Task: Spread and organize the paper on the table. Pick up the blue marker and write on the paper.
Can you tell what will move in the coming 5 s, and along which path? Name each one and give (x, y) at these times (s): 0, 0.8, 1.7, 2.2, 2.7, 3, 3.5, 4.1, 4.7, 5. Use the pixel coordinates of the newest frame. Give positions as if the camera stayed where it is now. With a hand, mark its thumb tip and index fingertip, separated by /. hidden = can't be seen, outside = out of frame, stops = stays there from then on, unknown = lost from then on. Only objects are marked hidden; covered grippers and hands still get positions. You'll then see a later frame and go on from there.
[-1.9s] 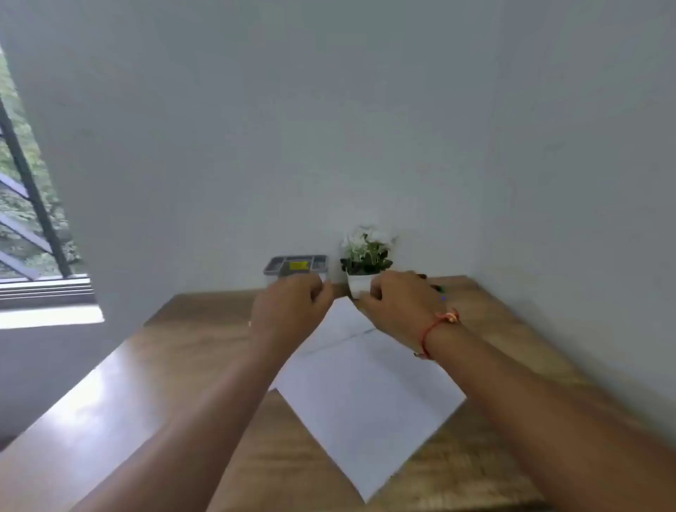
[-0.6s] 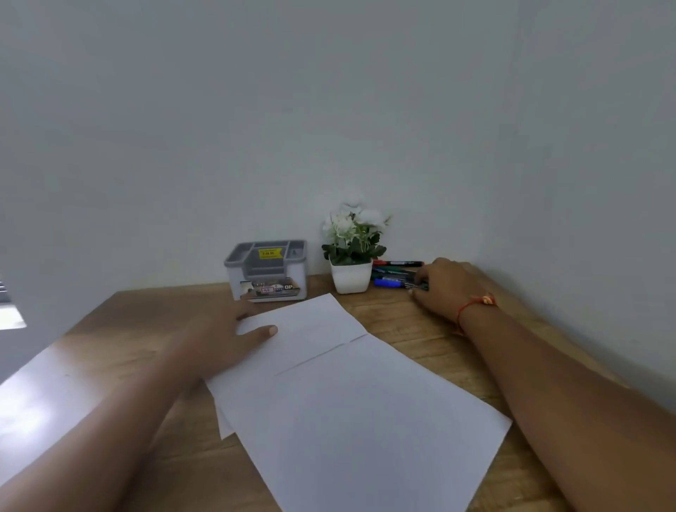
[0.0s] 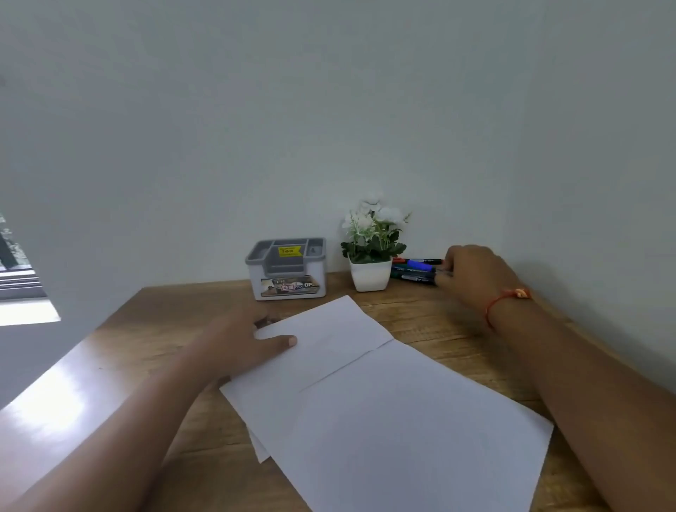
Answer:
white paper sheets: (380, 412) (385, 426) (398, 428) (403, 426) (397, 429) (397, 429) (397, 429) (395, 435) (382, 422) (382, 422)
blue marker: (433, 269) (335, 331) (366, 293) (384, 280) (359, 308) (364, 311) (378, 300) (345, 360) (318, 303) (308, 335)
blue marker cap: (419, 266) (336, 295) (379, 272) (361, 264) (322, 322) (323, 326) (300, 318) (261, 344) (240, 366) (235, 366)
left hand: (297, 337)/(283, 325) (276, 336)/(283, 323) (300, 352)/(303, 331) (304, 360)/(307, 343) (323, 339)/(325, 322) (327, 347)/(316, 328) (302, 329)/(308, 306) (267, 354)/(279, 354) (255, 391)/(261, 372) (247, 387)/(261, 376)
right hand: (442, 272)/(450, 272) (326, 412)/(319, 324) (350, 317)/(354, 290) (361, 272)/(369, 274) (345, 288)/(337, 307) (331, 309)/(324, 316) (348, 280)/(320, 306) (313, 397)/(312, 368) (284, 284)/(267, 320) (270, 352)/(265, 362)

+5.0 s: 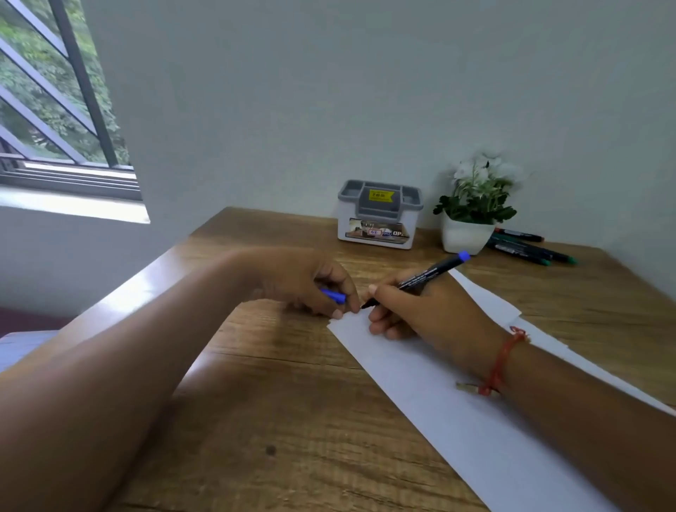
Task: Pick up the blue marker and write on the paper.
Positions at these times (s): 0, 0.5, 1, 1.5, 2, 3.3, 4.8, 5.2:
blue marker: (416, 281) (397, 291) (391, 293) (395, 291) (396, 290) (396, 279) (406, 279) (424, 263)
blue marker cap: (334, 296) (334, 294) (335, 295) (334, 295) (335, 296) (333, 296) (332, 294) (332, 268)
left hand: (344, 318)/(358, 310) (340, 315)/(353, 309) (339, 314)/(353, 310) (340, 314)/(354, 309) (339, 315)/(354, 309) (340, 315)/(355, 310) (341, 316)/(357, 307) (348, 289)/(348, 271)
right hand: (372, 289)/(365, 298) (360, 319)/(349, 314) (355, 317)/(347, 315) (360, 318)/(354, 315) (359, 318)/(354, 316) (356, 293)/(370, 309) (371, 297)/(370, 300) (389, 260)/(384, 258)

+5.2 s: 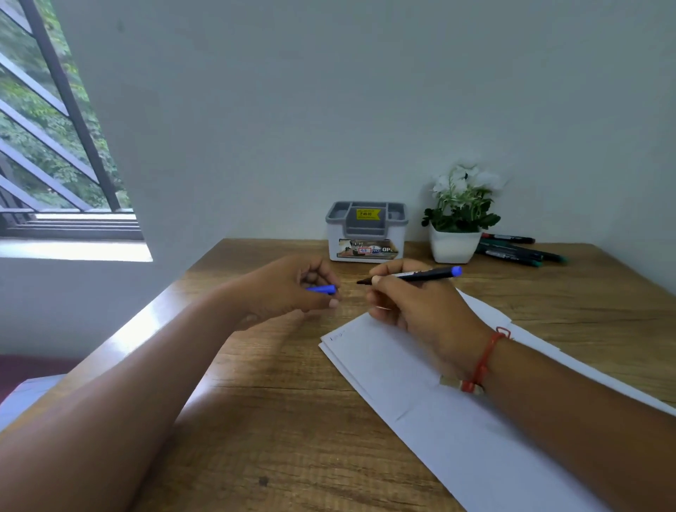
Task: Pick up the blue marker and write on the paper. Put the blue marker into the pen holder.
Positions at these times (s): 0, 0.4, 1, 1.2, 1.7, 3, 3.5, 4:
blue marker: (410, 277) (411, 270) (391, 277) (388, 275) (372, 243) (348, 210) stops
blue marker cap: (322, 289) (331, 281) (342, 282) (346, 278) (334, 250) (350, 199) stops
left hand: (337, 309)/(336, 291) (344, 295)/(349, 279) (355, 295)/(356, 279) (354, 288)/(357, 277) (352, 254)/(354, 246) (354, 247)/(347, 235) (368, 284)/(366, 277) (372, 282)/(369, 273)
right hand: (374, 277)/(368, 276) (389, 259)/(377, 267) (388, 262)/(370, 271) (383, 256)/(380, 272) (413, 226)/(397, 243) (409, 264)/(415, 266) (517, 255)/(524, 249) (519, 263)/(520, 251)

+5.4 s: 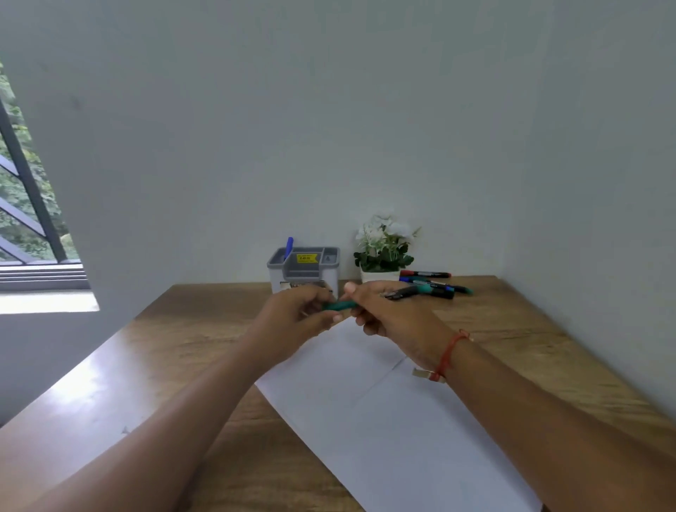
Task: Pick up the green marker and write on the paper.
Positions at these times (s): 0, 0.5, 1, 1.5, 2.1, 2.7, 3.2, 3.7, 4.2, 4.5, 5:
white paper sheets: (401, 417) (401, 417) (401, 417) (400, 423) (387, 413) stops
green marker: (380, 298) (381, 303) (365, 346) (350, 367) (326, 309) (318, 329) (319, 329) (324, 325) stops
green marker cap: (339, 305) (338, 312) (287, 314) (261, 321) (264, 335) stops
left hand: (337, 318)/(336, 309) (331, 318)/(342, 311) (281, 308)/(294, 313) (283, 335)/(274, 337) (281, 364)/(289, 354) stops
right hand: (347, 284)/(342, 302) (344, 291)/(332, 304) (321, 337)/(323, 339) (318, 378)/(317, 357) (304, 324)/(303, 333) (299, 349)/(301, 355) (301, 348)/(303, 355) (304, 343)/(306, 352) (301, 345)/(300, 347) (302, 344)/(306, 347) (303, 344)/(306, 349)

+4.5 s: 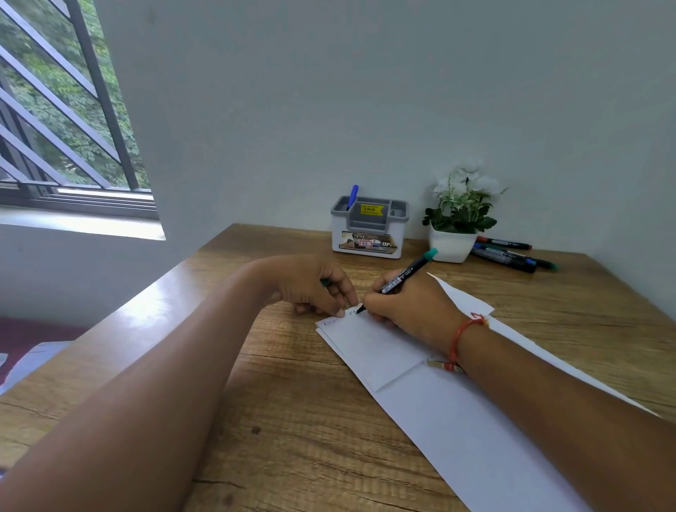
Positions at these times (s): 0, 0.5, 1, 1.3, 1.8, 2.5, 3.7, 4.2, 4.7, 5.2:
green marker: (398, 281) (398, 281) (399, 279) (405, 276) (400, 279) (402, 277) (405, 271) stops
right hand: (368, 296)/(370, 300) (369, 296)/(370, 302) (367, 297)/(370, 299) (372, 293)/(371, 296) (368, 299)/(363, 298) (372, 298)/(369, 297) (375, 290)/(377, 298) (381, 292)/(378, 294) (381, 283)/(381, 292) (378, 292)/(378, 286)

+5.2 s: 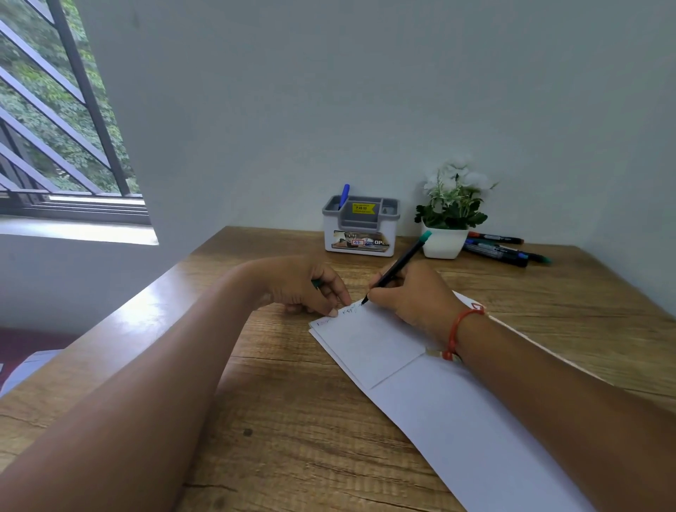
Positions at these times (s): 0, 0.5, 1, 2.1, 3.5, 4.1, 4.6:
green marker: (397, 267) (401, 262) (400, 264) (414, 250) (394, 252) (396, 241) (364, 177)
green marker cap: (317, 283) (316, 283) (316, 284) (324, 255) (356, 253) (351, 238) (339, 168)
left hand: (334, 314)/(347, 305) (334, 315)/(346, 305) (333, 314)/(346, 304) (325, 240)/(336, 230) (357, 243)/(370, 252) (366, 241)/(370, 243) (354, 176)/(348, 166)
right hand: (370, 290)/(371, 284) (375, 282)/(375, 283) (374, 284)/(376, 290) (400, 240)/(383, 243) (383, 255)/(382, 246) (400, 233)/(396, 233) (421, 234)/(424, 247)

